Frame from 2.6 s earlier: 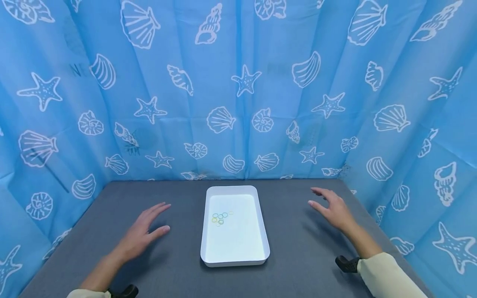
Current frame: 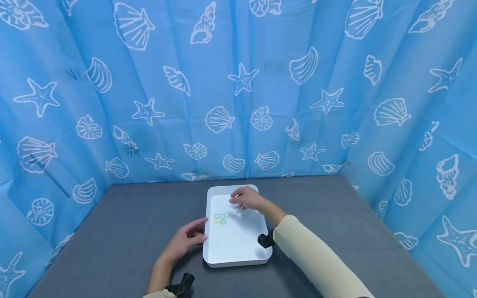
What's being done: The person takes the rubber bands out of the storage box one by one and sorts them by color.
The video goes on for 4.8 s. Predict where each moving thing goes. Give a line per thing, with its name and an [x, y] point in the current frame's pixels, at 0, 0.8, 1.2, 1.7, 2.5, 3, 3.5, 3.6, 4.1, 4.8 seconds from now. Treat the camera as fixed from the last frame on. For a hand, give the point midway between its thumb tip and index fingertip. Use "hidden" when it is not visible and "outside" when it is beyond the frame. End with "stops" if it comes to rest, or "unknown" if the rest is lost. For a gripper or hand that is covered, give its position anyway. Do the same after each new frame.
yellow rubber band: [233, 214] [233, 214] [232, 213] [232, 213] [232, 212] [244, 205] [261, 202] [262, 204] [269, 204] [273, 205]
right hand: [234, 200] [235, 210] [236, 212] [236, 212] [237, 209] [248, 204] [265, 200] [267, 201] [274, 202] [278, 202]

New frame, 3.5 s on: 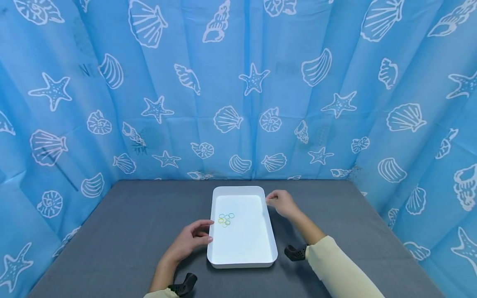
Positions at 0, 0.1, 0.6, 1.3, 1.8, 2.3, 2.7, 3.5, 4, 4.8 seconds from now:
yellow rubber band: [267, 204] [268, 206] [275, 206] stops
right hand: [271, 202] [273, 203] [280, 205] [284, 205] [282, 205] [282, 203] [273, 201] [251, 205] [243, 205] [234, 211]

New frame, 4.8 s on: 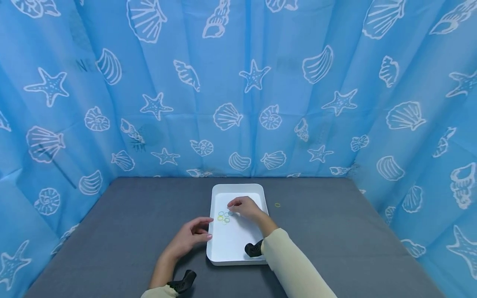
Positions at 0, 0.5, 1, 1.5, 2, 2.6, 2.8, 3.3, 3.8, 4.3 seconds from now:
blue rubber band: [231, 214] [231, 214] [231, 213] [230, 213] [230, 212] [239, 202] [244, 198] [258, 194] [272, 196] [279, 203]
right hand: [234, 208] [234, 210] [234, 211] [234, 212] [234, 211] [243, 200] [248, 196] [263, 191] [277, 193] [283, 201]

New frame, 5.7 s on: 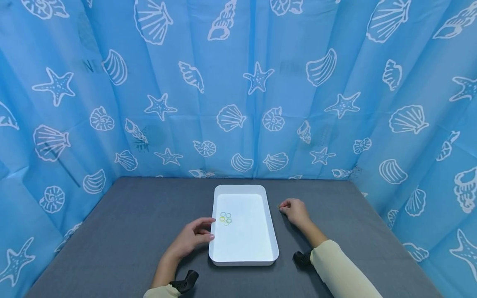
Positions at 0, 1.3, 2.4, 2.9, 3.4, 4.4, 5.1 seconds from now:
yellow rubber band: [229, 220] [229, 220] [229, 220] [229, 220] [229, 220] [230, 217] [241, 204]
right hand: [286, 209] [265, 190] [239, 209] [234, 215] [234, 218] [236, 215] [245, 202]

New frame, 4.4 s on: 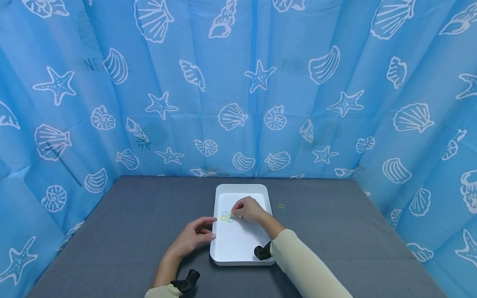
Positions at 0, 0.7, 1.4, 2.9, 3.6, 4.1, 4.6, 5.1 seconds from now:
yellow rubber band: [232, 216] [242, 204] [264, 198] [287, 205] stops
right hand: [237, 214] [247, 201] [269, 195] [294, 206] stops

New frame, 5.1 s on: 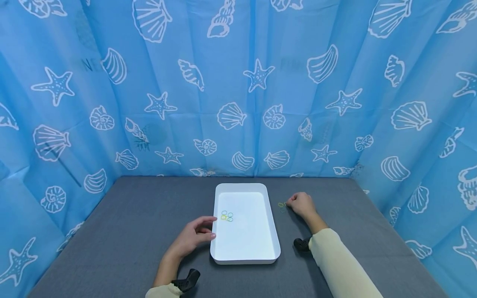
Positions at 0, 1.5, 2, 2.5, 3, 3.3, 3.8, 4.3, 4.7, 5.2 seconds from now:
right hand: [294, 205] [289, 197] [275, 190] [259, 191] [244, 198] [238, 205] [234, 212] [234, 214] [234, 215] [236, 211]

